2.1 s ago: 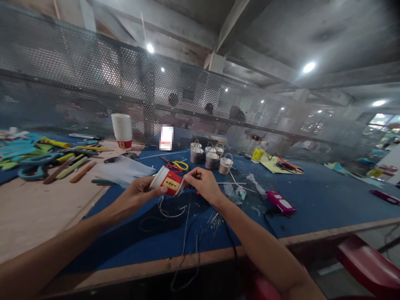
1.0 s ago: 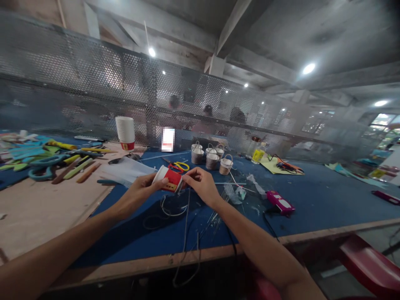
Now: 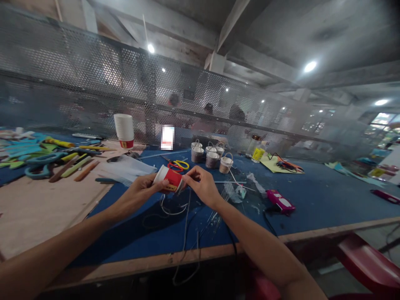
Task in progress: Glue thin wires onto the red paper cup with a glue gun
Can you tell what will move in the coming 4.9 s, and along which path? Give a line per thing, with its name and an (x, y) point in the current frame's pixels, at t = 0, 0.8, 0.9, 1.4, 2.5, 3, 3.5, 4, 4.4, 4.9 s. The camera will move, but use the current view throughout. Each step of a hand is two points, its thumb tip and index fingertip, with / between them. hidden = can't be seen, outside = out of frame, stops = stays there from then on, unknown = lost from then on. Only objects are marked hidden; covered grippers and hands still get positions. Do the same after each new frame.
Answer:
red and white paper cup: (169, 179) (169, 175) (168, 173) (163, 168) (158, 164) (160, 168) stops
blue hot glue gun: (191, 185) (191, 185) (191, 185) (191, 185) (201, 159) (201, 162) (198, 177) (194, 181) stops
long thin grey wire: (185, 237) (186, 235) (186, 236) (186, 235) (176, 229) stops
left hand: (170, 181)/(176, 180) (169, 179)/(173, 174) (168, 177)/(171, 173) (163, 172)/(167, 168) (159, 162)/(162, 162) (161, 167)/(165, 167) stops
right hand: (183, 176)/(186, 179) (185, 173)/(185, 175) (184, 175)/(184, 175) (198, 170)/(197, 170) (204, 166)/(202, 168) (198, 173)/(198, 174) (191, 183)/(194, 183) (190, 187)/(194, 186) stops

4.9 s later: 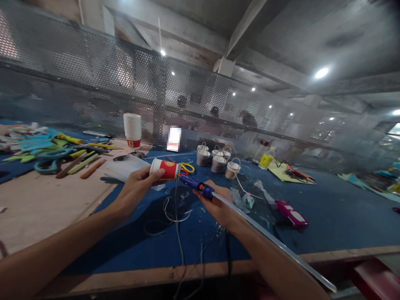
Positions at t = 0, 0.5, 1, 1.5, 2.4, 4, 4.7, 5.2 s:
blue hot glue gun: (201, 187) (200, 187) (201, 187) (201, 186) (201, 187) (205, 183) (209, 177) (204, 179)
left hand: (167, 169)/(171, 167) (167, 169)/(170, 167) (167, 170)/(171, 167) (166, 169)/(171, 167) (167, 170)/(171, 168) (169, 173)/(173, 170) (170, 178)/(173, 174) (162, 169)/(165, 167)
right hand: (197, 193)/(200, 193) (197, 193)/(202, 194) (197, 193)/(203, 195) (197, 192)/(203, 194) (198, 192)/(204, 194) (200, 188)/(206, 191) (202, 183)/(206, 188) (202, 184)/(203, 190)

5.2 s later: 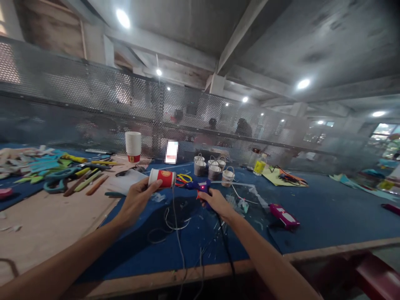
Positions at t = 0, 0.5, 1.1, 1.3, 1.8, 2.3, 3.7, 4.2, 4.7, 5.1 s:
red and white paper cup: (162, 178) (162, 179) (172, 183) (176, 186) (177, 189) (177, 190) stops
blue hot glue gun: (200, 187) (194, 200) stops
long thin grey wire: (180, 246) (181, 251) (189, 247) (190, 247) (190, 247) (191, 247) (191, 245) (192, 245) (192, 246) (191, 248)
left hand: (163, 181)/(165, 179) (162, 178)/(166, 177) (175, 182)/(177, 182) (178, 186)/(179, 185) (179, 189)/(180, 192) (179, 190)/(180, 193) (177, 192)/(176, 194) stops
right hand: (199, 193)/(200, 199) (199, 195)/(204, 197) (188, 188)/(188, 191) (191, 186)/(191, 189) stops

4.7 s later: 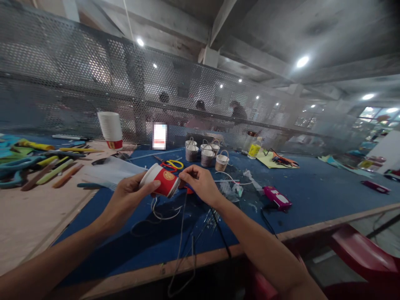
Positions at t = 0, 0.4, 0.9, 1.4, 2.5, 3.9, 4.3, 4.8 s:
red and white paper cup: (161, 180) (162, 181) (162, 182) (163, 182) (162, 177) (133, 169) (139, 174) (153, 192)
blue hot glue gun: (186, 187) (186, 187) (186, 187) (186, 187) (186, 187) (191, 167) (188, 166) (183, 165)
long thin grey wire: (181, 238) (180, 240) (181, 242) (180, 242) (183, 242) (167, 240) (169, 240) (171, 246)
left hand: (162, 181)/(161, 183) (163, 183)/(163, 183) (164, 183)/(163, 185) (165, 185)/(164, 187) (167, 180)/(168, 179) (139, 171)/(139, 169) (143, 172)/(145, 173) (156, 179)/(156, 171)
right hand: (179, 174)/(181, 177) (178, 173)/(180, 176) (178, 173)/(180, 176) (179, 173)/(181, 175) (178, 175)/(181, 175) (193, 171)/(195, 178) (190, 173)/(191, 177) (181, 171)/(179, 171)

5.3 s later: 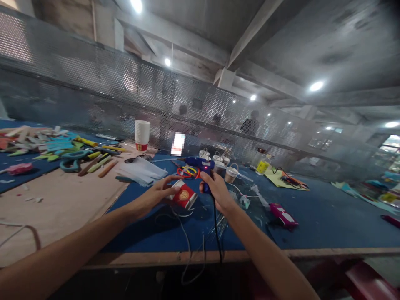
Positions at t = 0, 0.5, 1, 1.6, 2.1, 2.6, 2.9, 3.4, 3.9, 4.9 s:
red and white paper cup: (183, 195) (193, 189) (187, 186) (185, 183) stops
blue hot glue gun: (202, 167) (211, 167) (214, 167) (211, 168) stops
long thin grey wire: (188, 244) (187, 237) stops
left hand: (183, 187)/(185, 179) (198, 180)/(194, 176) (192, 174)/(191, 170) (193, 173)/(193, 167) (196, 172)/(193, 171) (188, 167)/(185, 165) (198, 169)/(197, 165) (199, 168)/(196, 168) (197, 169)/(196, 168) (174, 166)/(171, 168)
right hand: (201, 172)/(201, 175) (211, 171)/(209, 174) (213, 170)/(210, 173) (210, 172)/(207, 175) (207, 174)/(205, 178) (211, 172)/(208, 177) stops

